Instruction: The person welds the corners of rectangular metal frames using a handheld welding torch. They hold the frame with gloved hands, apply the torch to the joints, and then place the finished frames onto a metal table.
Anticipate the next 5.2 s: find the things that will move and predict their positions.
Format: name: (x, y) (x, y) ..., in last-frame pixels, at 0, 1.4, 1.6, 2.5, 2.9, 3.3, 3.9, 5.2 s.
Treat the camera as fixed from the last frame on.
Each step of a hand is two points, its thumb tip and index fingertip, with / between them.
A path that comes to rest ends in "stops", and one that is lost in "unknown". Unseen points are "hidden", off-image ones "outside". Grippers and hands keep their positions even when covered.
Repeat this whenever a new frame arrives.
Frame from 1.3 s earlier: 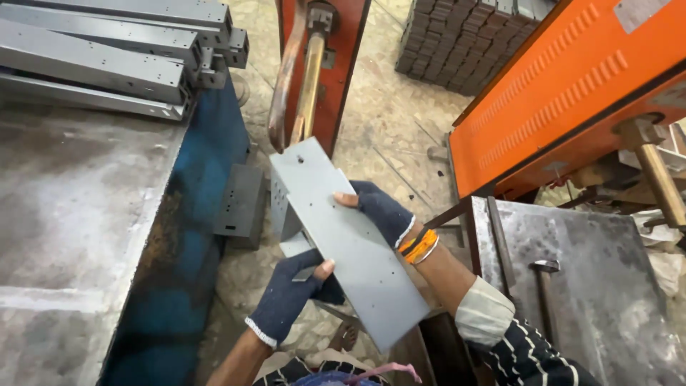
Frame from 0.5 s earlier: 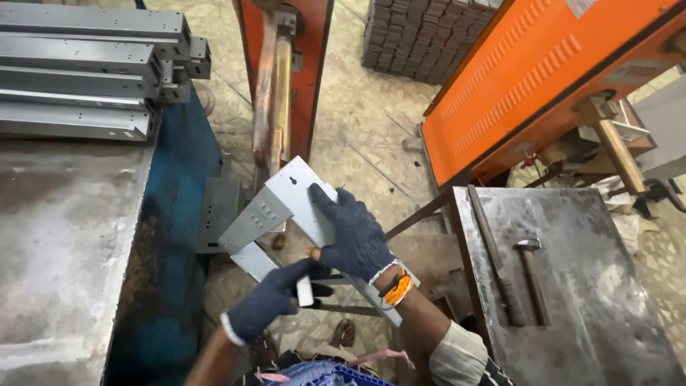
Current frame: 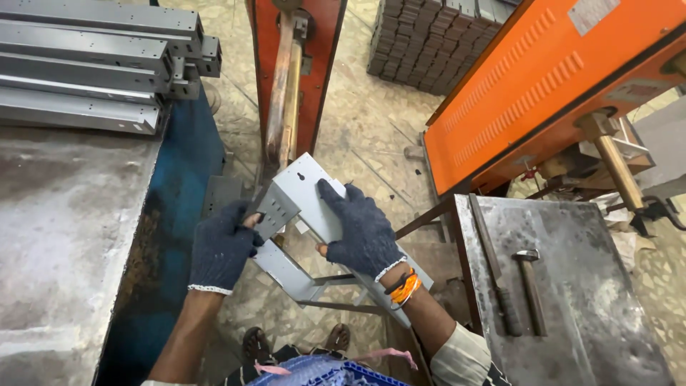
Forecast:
grey rectangular sheet-metal frame: (330, 247) (331, 247) (328, 243) (323, 246) (331, 248) (337, 245) (336, 230) (332, 233)
left hand: (256, 222)/(250, 202) (278, 180)/(276, 169) (283, 179)/(283, 169) (288, 184)/(285, 163) (313, 210)/(284, 165) (307, 200)/(278, 167) (300, 181)/(266, 156) (290, 190)/(275, 159)
right hand: (321, 251)/(321, 181) (322, 254)/(319, 184) (320, 255)/(321, 183) (313, 252)/(324, 182) (313, 255)/(324, 182) (316, 251)/(323, 177) (300, 232)/(315, 167) (301, 233)/(320, 159)

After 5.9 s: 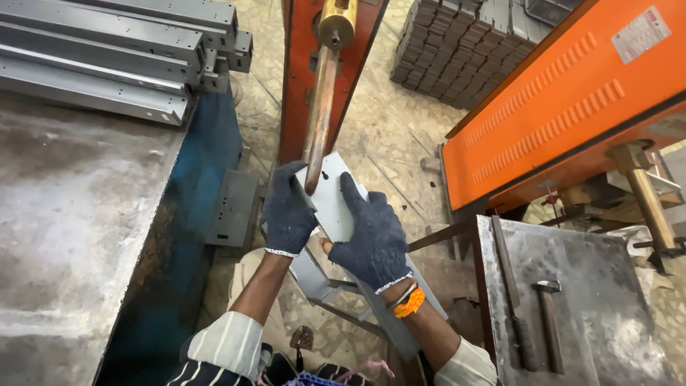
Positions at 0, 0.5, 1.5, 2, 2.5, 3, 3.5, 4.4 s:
grey rectangular sheet-metal frame: (354, 257) (352, 253) (362, 244) (363, 255) (362, 247) (368, 244) (376, 239) (383, 229)
left hand: (314, 197)/(301, 167) (325, 195)/(299, 168) (326, 195)/(300, 169) (317, 190)/(296, 165) (323, 191)/(300, 157) (326, 210)/(300, 166) (335, 218)/(300, 186) (340, 211)/(301, 181)
right hand: (323, 242)/(349, 177) (322, 243)/(345, 176) (329, 238)/(344, 169) (324, 241)/(344, 171) (321, 233)/(346, 168) (333, 242)/(346, 176) (349, 244)/(349, 180) (353, 242)/(350, 178)

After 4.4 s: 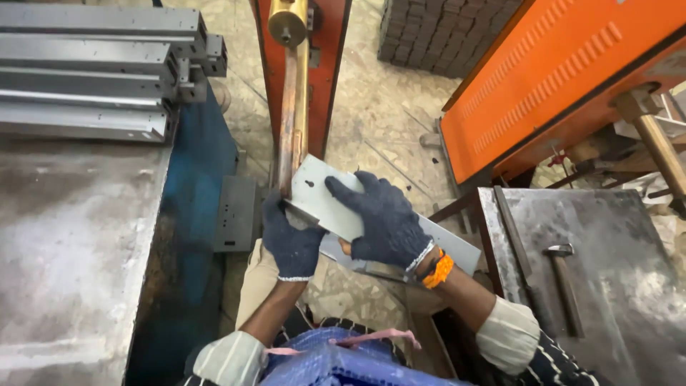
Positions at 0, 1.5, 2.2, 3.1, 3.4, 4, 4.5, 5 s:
grey rectangular sheet-metal frame: (373, 231) (362, 267) (347, 280) (348, 312) (345, 329) (325, 279) (323, 287) (243, 283)
small flat metal strip: hidden hidden hidden hidden (270, 250) (245, 215) (299, 231) (360, 267)
left hand: (329, 217)/(284, 193) (319, 227)/(289, 190) (317, 228)/(296, 185) (280, 258)/(287, 231) (257, 261)/(261, 261) (221, 224)/(227, 243) (278, 242)/(281, 247) (344, 291)/(344, 274)
right hand: (343, 248)/(330, 185) (326, 265)/(332, 198) (314, 270)/(337, 199) (312, 303)/(345, 233) (308, 317)/(345, 246) (410, 345)/(479, 234) (484, 322)/(503, 237) (332, 326)/(331, 301)

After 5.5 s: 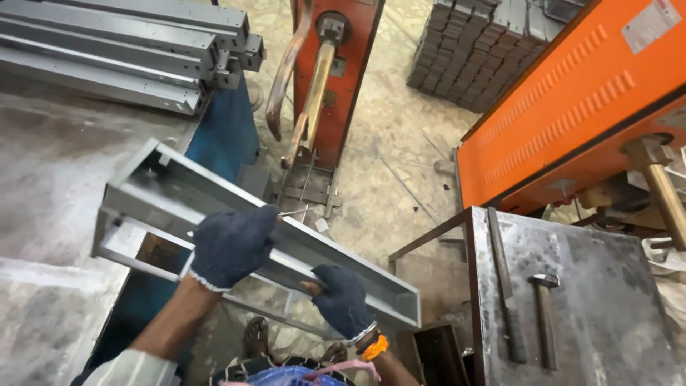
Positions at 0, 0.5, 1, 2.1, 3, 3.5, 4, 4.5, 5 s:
grey rectangular sheet-metal frame: (252, 247) (255, 255) (275, 257) (209, 313) (234, 215) (237, 220) (242, 204) (252, 201) (248, 204)
small flat metal strip: (290, 213) (311, 240) (208, 194) (238, 216) (246, 142) (240, 151) (272, 186) (326, 151) (322, 144)
left hand: (270, 235)/(273, 213) (287, 262)/(291, 238) (195, 189)/(196, 193) (212, 223)/(213, 232) (223, 138)/(233, 150) (218, 152)/(228, 165) (252, 181)/(256, 167) (271, 165)/(267, 133) (273, 164)/(271, 133)
right hand: (305, 283)/(314, 272) (295, 284)/(299, 274) (303, 288)/(310, 270) (318, 256)/(310, 239) (276, 204)/(311, 146) (276, 202)/(315, 147) (272, 188)/(273, 178) (340, 167)/(337, 153) (332, 154)/(325, 139)

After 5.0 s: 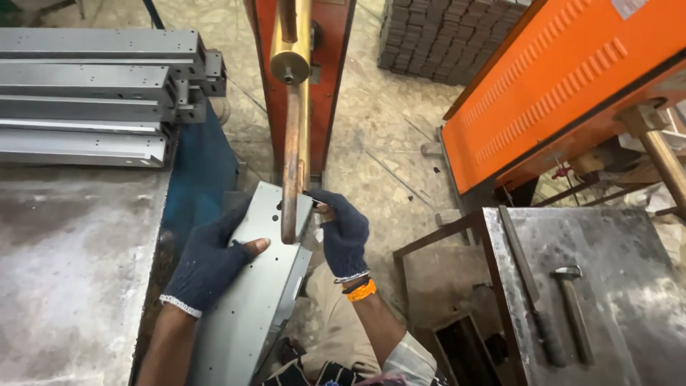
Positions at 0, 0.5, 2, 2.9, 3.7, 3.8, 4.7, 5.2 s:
grey rectangular sheet-metal frame: (249, 295) (250, 295) (248, 296) (242, 296) (239, 305) stops
left hand: (266, 242)/(253, 200) (268, 242)/(254, 204) (271, 231)/(262, 192) (263, 235)/(258, 201) (253, 254)/(245, 219) (254, 255)/(246, 219) (256, 251)/(247, 215) (258, 246)/(249, 210)
right hand: (328, 207)/(317, 193) (316, 196)/(305, 190) (321, 198)/(310, 186) (289, 242)/(312, 194) (306, 227)/(298, 210) (306, 225)/(299, 211) (306, 241)/(305, 211) (308, 219)/(303, 207)

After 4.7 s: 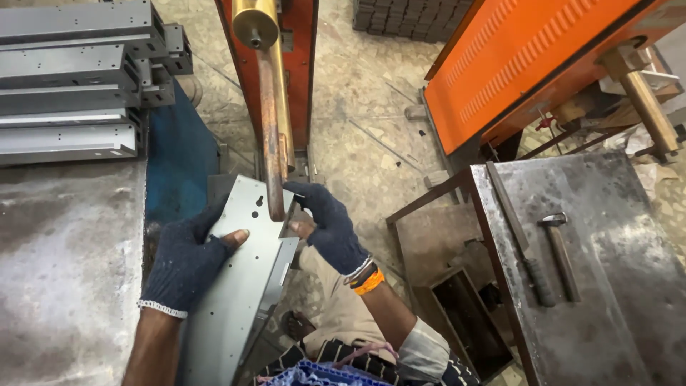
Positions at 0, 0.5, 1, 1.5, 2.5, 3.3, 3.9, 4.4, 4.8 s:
right hand: (294, 220)/(289, 189) (294, 197)/(288, 185) (292, 197)/(287, 188) (290, 198)/(285, 189) (291, 199)/(286, 188) (294, 210)/(289, 185) (270, 235)/(291, 188) stops

